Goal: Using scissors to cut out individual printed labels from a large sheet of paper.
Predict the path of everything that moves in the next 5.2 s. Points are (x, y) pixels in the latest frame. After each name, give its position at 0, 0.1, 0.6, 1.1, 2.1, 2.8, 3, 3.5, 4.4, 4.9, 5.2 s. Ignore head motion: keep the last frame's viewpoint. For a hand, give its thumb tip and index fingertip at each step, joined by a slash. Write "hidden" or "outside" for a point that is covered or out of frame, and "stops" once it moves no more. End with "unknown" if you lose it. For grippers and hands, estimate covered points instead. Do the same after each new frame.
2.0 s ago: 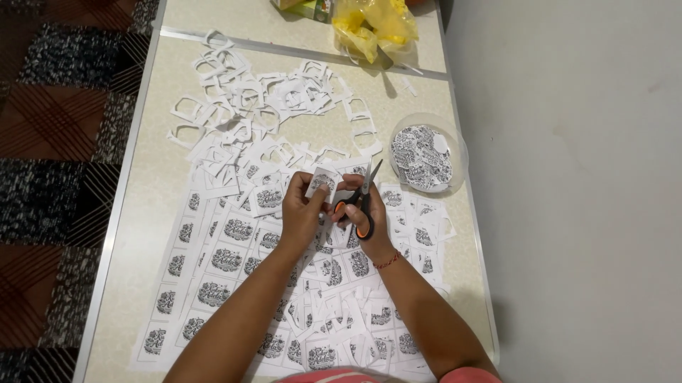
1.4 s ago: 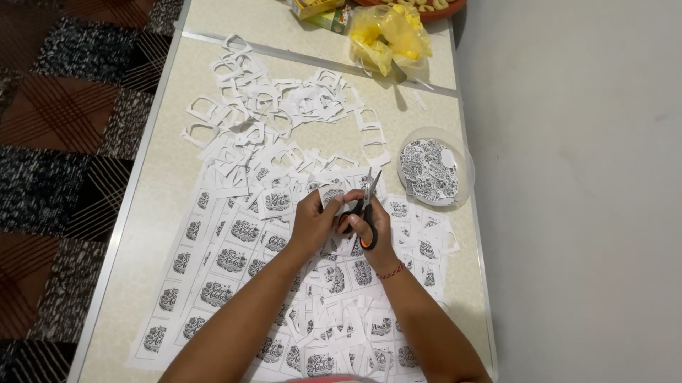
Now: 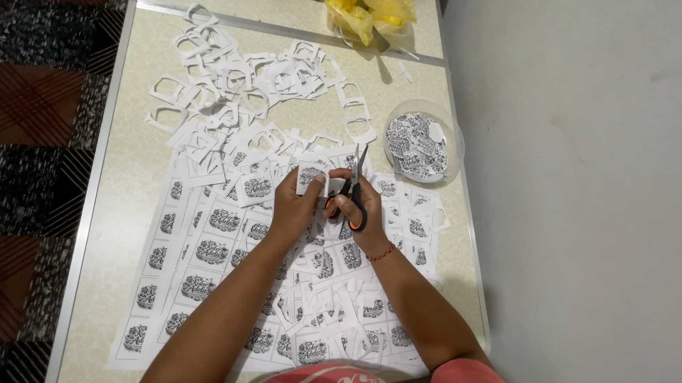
black and orange scissors: (352, 190) (352, 189) (336, 204) stops
left hand: (321, 178)/(323, 185) (318, 176)/(319, 184) (318, 178)/(317, 189) (317, 177)/(314, 187) (319, 172)/(316, 184) (316, 174)/(315, 182) (315, 174)/(314, 180) (310, 174)/(310, 179) (314, 171)/(312, 185) stops
right hand: (337, 196)/(333, 176) (339, 197)/(335, 179) (320, 222)/(319, 208) stops

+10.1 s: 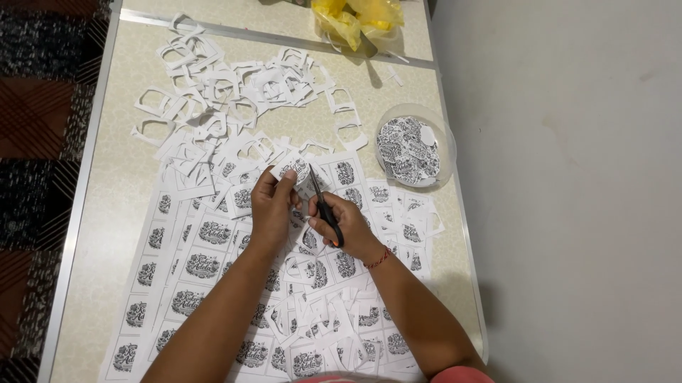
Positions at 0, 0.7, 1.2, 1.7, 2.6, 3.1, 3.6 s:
left hand: (291, 176)/(293, 185) (304, 186)/(304, 195) (305, 185)/(305, 192) (304, 183)/(305, 190) (304, 182)/(306, 191) (302, 180)/(304, 191) (308, 184)/(306, 190)

